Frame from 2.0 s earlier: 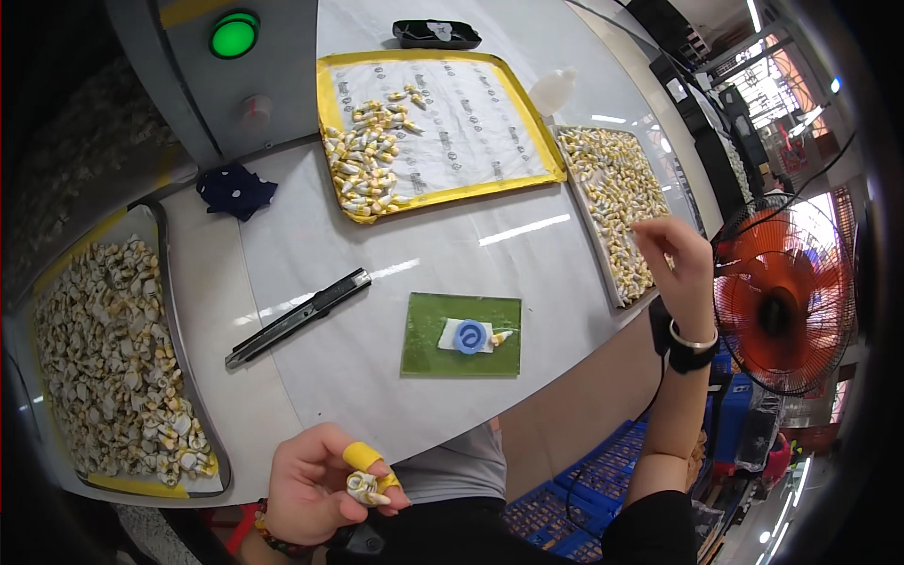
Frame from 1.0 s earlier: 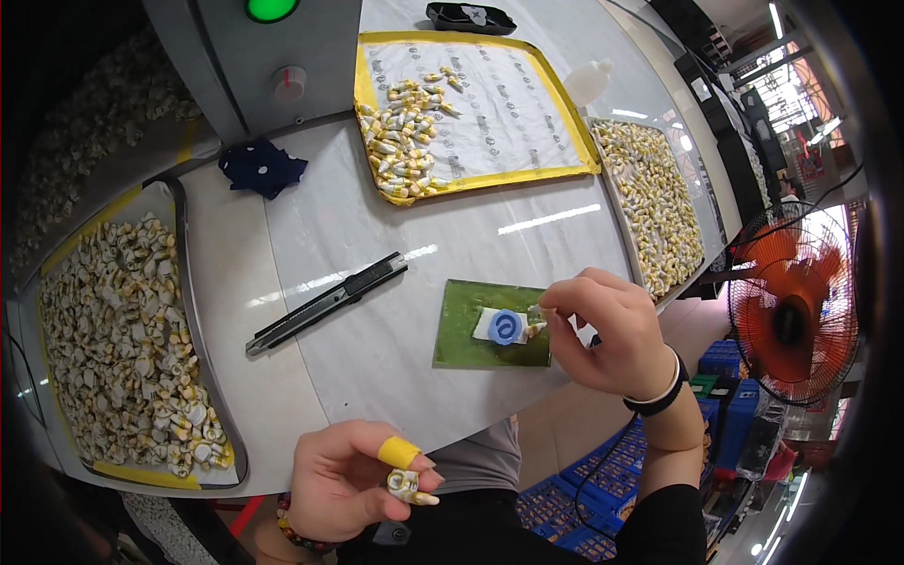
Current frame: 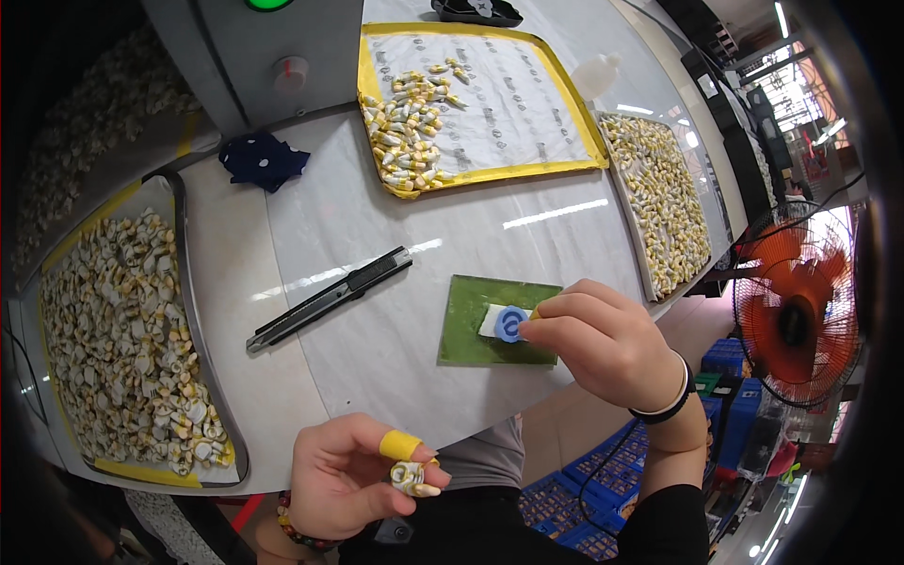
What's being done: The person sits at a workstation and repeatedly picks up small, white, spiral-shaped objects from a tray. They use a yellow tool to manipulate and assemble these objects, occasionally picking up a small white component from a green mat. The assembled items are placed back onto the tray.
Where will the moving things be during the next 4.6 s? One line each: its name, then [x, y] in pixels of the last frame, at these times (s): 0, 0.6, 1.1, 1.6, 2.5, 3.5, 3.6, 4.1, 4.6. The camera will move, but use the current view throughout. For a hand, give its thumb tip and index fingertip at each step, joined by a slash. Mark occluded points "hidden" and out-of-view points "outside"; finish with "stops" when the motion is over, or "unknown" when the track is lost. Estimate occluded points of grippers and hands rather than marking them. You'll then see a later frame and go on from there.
white and yellow figurine body: [407, 476] [436, 493] [462, 508] [462, 514] [455, 495] hidden hidden hidden hidden
small white and yellow figurine limb: [541, 339] [523, 421] [481, 496] [477, 501] [462, 506] hidden hidden hidden hidden
left hand: [400, 503]/[405, 447] [452, 515]/[439, 469] [479, 521]/[463, 487] [463, 513]/[460, 504] [452, 508]/[455, 467] [124, 145]/[129, 118] [139, 137]/[143, 112] [161, 519]/[125, 423] [417, 528]/[440, 478]
right hand: [550, 349]/[538, 326] [541, 422]/[538, 413] [492, 494]/[502, 490] [485, 496]/[502, 495] [490, 490]/[485, 476] [555, 449]/[568, 433] [591, 423]/[603, 413] [462, 161]/[444, 146] [551, 260]/[549, 235]

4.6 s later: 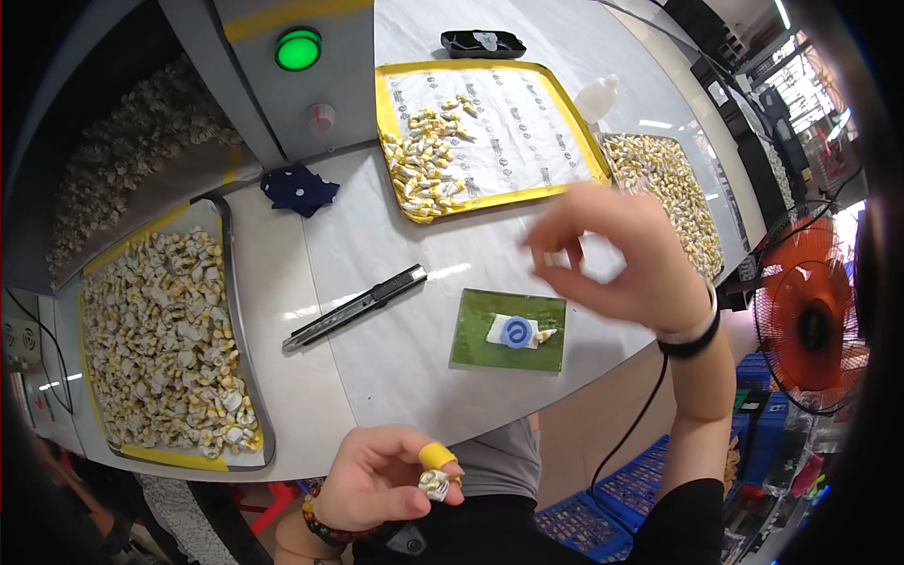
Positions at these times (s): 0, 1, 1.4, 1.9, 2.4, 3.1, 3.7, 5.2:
white and yellow figurine body: [434, 484] [469, 462] [477, 473] [481, 478] [429, 476] [444, 489] [440, 482] [478, 496]
small white and yellow figurine limb: [547, 258] [516, 438] [482, 459] [457, 476] [437, 488] [457, 501] [458, 495] [499, 505]
left hand: [419, 508]/[445, 465] [446, 457]/[477, 460] [460, 458]/[486, 468] [464, 465]/[490, 469] [429, 492]/[441, 455] [440, 507]/[450, 464] [443, 503]/[450, 459] [490, 502]/[475, 470]
right hand: [546, 272]/[540, 250] [550, 425]/[532, 418] [503, 457]/[505, 438] [502, 463]/[499, 442] [690, 249]/[688, 237] [682, 248]/[674, 228] [551, 362]/[538, 339] [496, 474]/[505, 471]

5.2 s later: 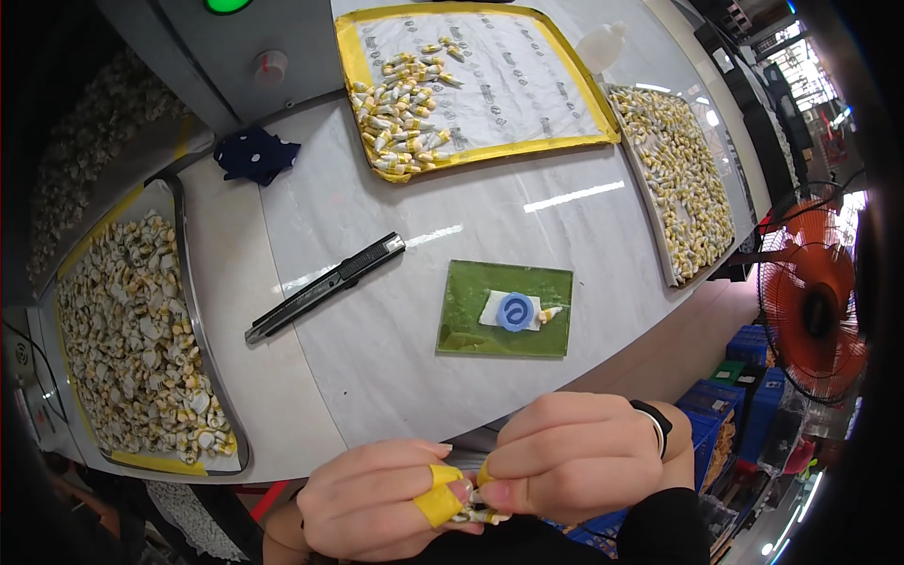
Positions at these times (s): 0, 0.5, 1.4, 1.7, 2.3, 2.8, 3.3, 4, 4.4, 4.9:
white and yellow figurine body: [469, 508] [447, 487] [424, 536] hidden hidden hidden hidden hidden hidden hidden
white and yellow figurine body: hidden hidden hidden hidden [96, 137] [160, 266] [391, 466] [436, 463] [461, 475] [477, 484]
small white and yellow figurine limb: [493, 518] [435, 505] [421, 550] hidden hidden hidden hidden hidden hidden hidden
small white and yellow figurine limb: [479, 497] [460, 505] [440, 547] hidden hidden hidden hidden hidden hidden hidden
small white and yellow figurine limb: hidden hidden hidden hidden hidden hidden hidden [522, 357] [465, 471] [473, 470]
left hand: [483, 511]/[464, 483] [462, 502]/[456, 455] [433, 528]/[439, 500] [115, 338]/[85, 278] [103, 145]/[98, 125] [339, 498]/[368, 503] [378, 498]/[421, 410] [415, 485]/[452, 433] [432, 452]/[470, 465] [452, 448]/[500, 464]
right hand: [488, 485]/[499, 486] [497, 487]/[492, 480] [549, 485]/[571, 457] [598, 422]/[632, 396] [609, 304]/[623, 288] [454, 137]/[455, 122] [565, 331]/[552, 315] [562, 380]/[546, 349] [506, 466]/[498, 450] [504, 459]/[496, 456]

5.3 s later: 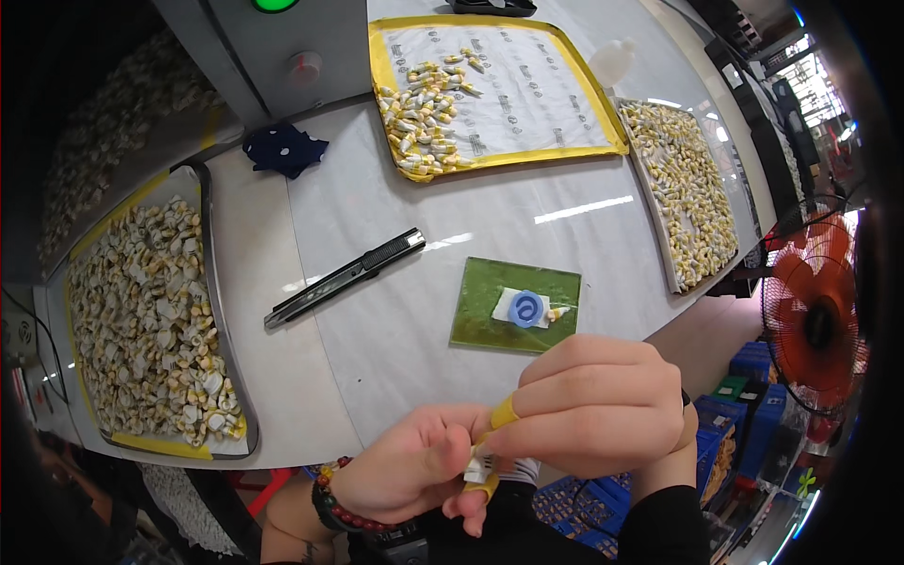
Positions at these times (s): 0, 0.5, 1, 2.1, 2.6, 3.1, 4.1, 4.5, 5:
white and yellow figurine body: [479, 468] [490, 474] [489, 478] [486, 469] [487, 468] [496, 464] [428, 480] [430, 497] [434, 498]
small white and yellow figurine limb: [489, 455] [495, 455] hidden hidden hidden [513, 459] [439, 496] [443, 520] [457, 515]
left hand: [439, 427]/[505, 457] [469, 444]/[509, 469] [475, 451]/[509, 467] [456, 425]/[510, 453] [465, 425]/[514, 455] [480, 473]/[501, 442] [435, 506]/[451, 451] [435, 524]/[456, 473] [450, 532]/[452, 466]
right hand: [499, 426]/[496, 433] [514, 434]/[515, 438] [520, 453]/[521, 435] [513, 430]/[511, 431] [511, 430]/[512, 429] [542, 453]/[532, 452] [696, 239]/[693, 226] [685, 256]/[689, 245] [553, 331]/[540, 317]

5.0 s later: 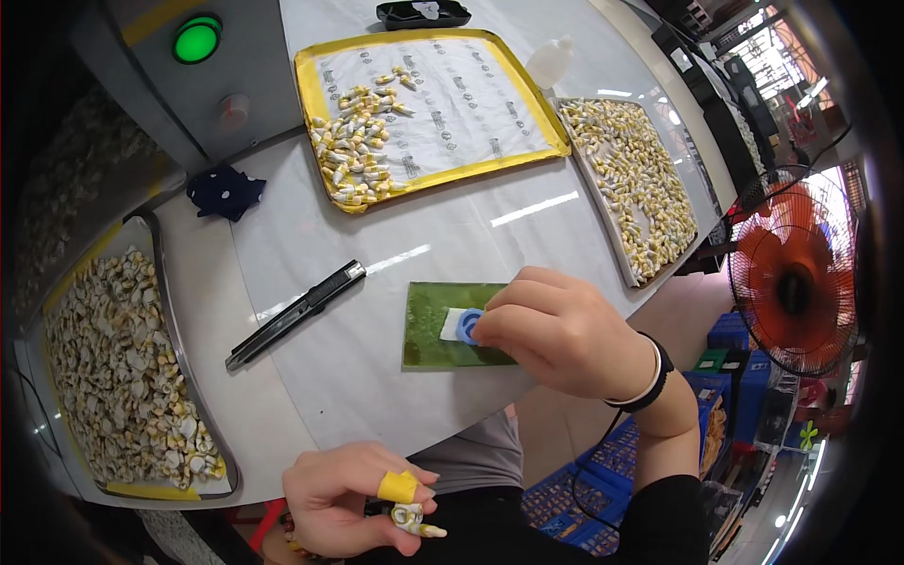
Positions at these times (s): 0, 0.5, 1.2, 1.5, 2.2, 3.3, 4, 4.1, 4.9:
white and yellow figurine body: [407, 517] [424, 502] [443, 505] [445, 504] [443, 498] [450, 505] hidden hidden hidden
small white and yellow figurine limb: [431, 531] [456, 510] [469, 512] [471, 510] [443, 509] [462, 527] hidden hidden hidden
small white and yellow figurine limb: hidden [467, 480] [454, 492] [456, 491] [458, 514] [467, 520] hidden hidden hidden
left hand: [428, 548]/[419, 486] [448, 517]/[430, 478] [467, 516]/[436, 489] [466, 517]/[445, 484] [444, 520]/[451, 470] [458, 524]/[451, 482] [90, 226]/[82, 195] [99, 204]/[92, 176] [287, 507]/[329, 512]
right hand: [506, 344]/[491, 332] [487, 467]/[483, 463] [466, 489]/[464, 485] [466, 488]/[467, 481] [477, 496]/[468, 487] [477, 494]/[462, 494] [503, 467]/[499, 460] [516, 463]/[516, 458] [396, 176]/[390, 173]

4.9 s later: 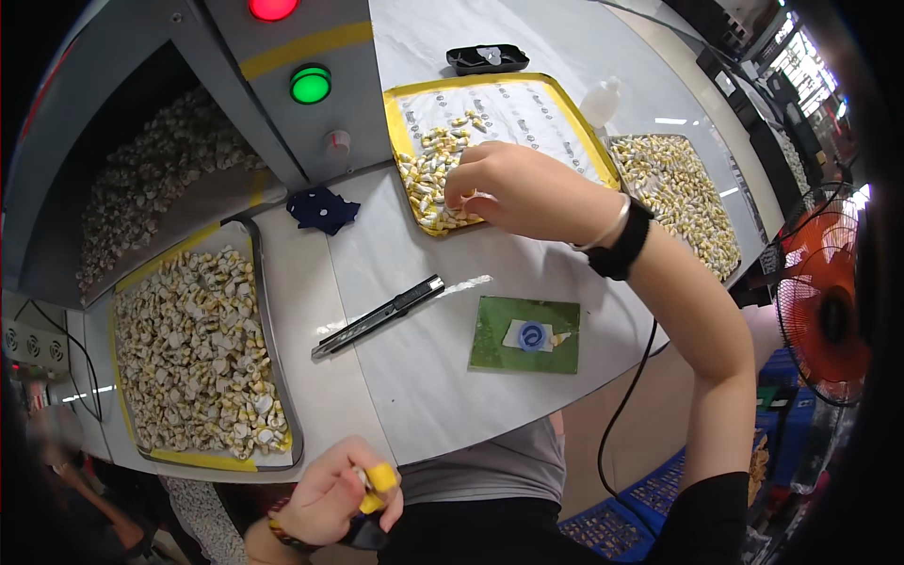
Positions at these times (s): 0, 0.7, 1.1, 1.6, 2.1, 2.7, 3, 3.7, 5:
white and yellow figurine body: [363, 480] [386, 446] [377, 429] [455, 449] [484, 467] [486, 463] [490, 453] [464, 468] [439, 481]
small white and yellow figurine limb: hidden hidden [540, 342] hidden hidden hidden [498, 453] [483, 482] [455, 496]
left hand: [347, 474]/[383, 486] [361, 451]/[396, 434] [340, 422]/[395, 414] [414, 454]/[485, 437] [459, 440]/[513, 459] [469, 437]/[514, 454] [475, 467]/[502, 438] [475, 497]/[472, 444] [452, 505]/[448, 460]
right hand: [468, 207]/[462, 205] [558, 307]/[549, 303] [564, 347]/[560, 337] [555, 394]/[550, 377] [508, 453]/[498, 431] [510, 454]/[504, 427] [525, 449]/[509, 433] [687, 241]/[686, 220] [542, 348]/[536, 344]

